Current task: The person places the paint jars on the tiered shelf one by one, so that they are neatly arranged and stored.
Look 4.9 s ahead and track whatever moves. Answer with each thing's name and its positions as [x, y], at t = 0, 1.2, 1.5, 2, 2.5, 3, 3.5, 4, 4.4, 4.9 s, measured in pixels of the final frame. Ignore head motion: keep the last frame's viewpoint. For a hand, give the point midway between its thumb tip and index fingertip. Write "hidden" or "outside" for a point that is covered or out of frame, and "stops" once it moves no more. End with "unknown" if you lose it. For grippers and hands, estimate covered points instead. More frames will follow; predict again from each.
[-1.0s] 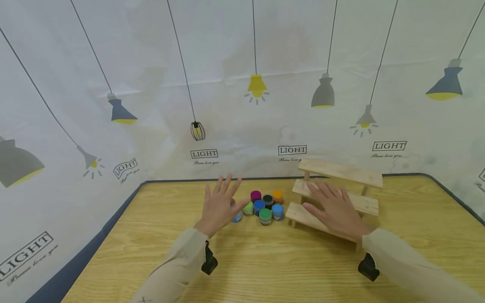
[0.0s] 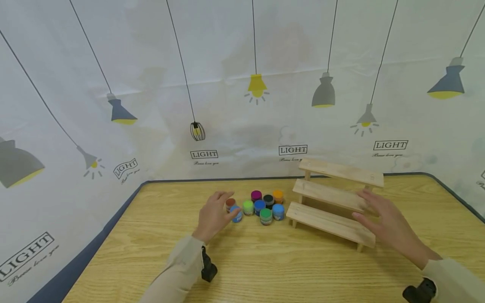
light blue paint jar: [236, 215] [236, 215] [236, 215] [237, 213] [237, 213] [238, 215] [238, 216] [240, 219] [243, 220] [248, 222]
left hand: [238, 198] [239, 206] [239, 207] [239, 207] [239, 207] [239, 209] [240, 209] [243, 212] [247, 214] [251, 216]
right hand: [349, 200] [369, 212] [364, 218] [361, 221] stops

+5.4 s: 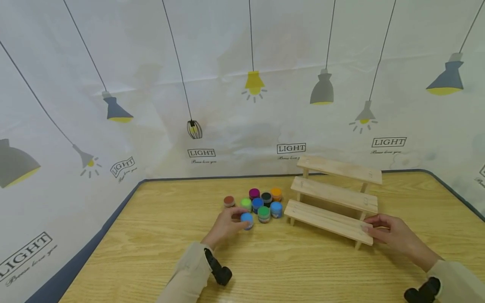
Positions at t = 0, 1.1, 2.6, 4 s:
light blue paint jar: [247, 221] [247, 219] [316, 214] [352, 174]
left hand: [251, 214] [251, 214] [318, 211] [351, 172]

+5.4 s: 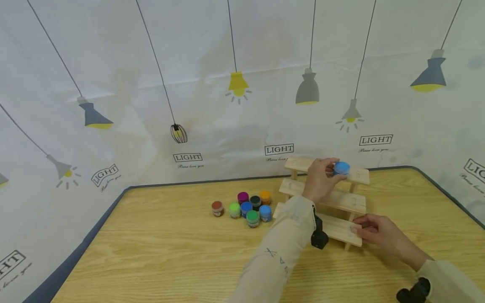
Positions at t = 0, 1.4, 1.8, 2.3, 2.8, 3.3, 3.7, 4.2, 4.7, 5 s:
left hand: [339, 167] [328, 170] [305, 180] [269, 195] [231, 185] [221, 193] [220, 198] [222, 200] stops

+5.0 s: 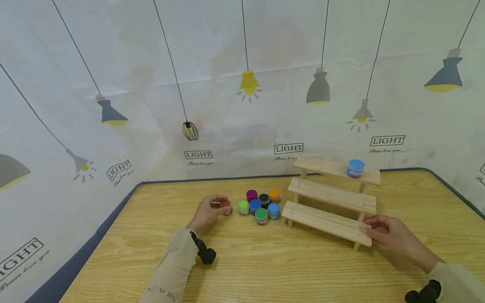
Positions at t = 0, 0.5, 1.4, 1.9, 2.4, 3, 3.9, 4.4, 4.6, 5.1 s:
brown paint jar: [226, 206] [228, 210] [230, 214] [230, 215] [229, 213] [238, 208] [276, 202] [302, 190] [314, 186] [324, 171]
left hand: [230, 200] [233, 205] [236, 208] [235, 209] [234, 209] [244, 205] [280, 198] [306, 187] [316, 184] [327, 170]

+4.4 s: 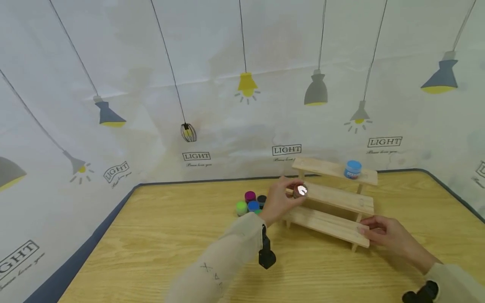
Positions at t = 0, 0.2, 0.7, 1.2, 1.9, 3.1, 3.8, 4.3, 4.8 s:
brown paint jar: [300, 191] [312, 187] [322, 172] [326, 168] [327, 166] [331, 165] stops
left hand: [304, 189] [314, 185] [325, 171] [328, 165] [328, 164] [332, 160] [307, 175] [278, 192] [253, 192]

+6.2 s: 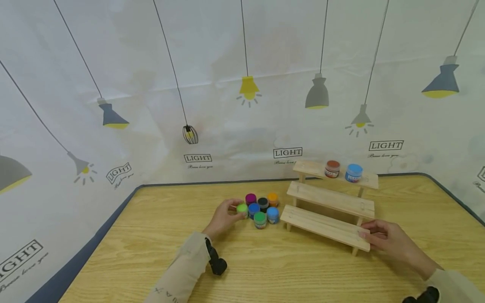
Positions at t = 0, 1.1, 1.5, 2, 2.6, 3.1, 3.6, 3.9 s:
lime green paint jar: [242, 210] [241, 214] [246, 221] [246, 221] [246, 221] [242, 219] [253, 212] [266, 215]
left hand: [246, 205] [244, 209] [248, 216] [249, 216] [248, 216] [246, 214] [255, 209] [268, 210]

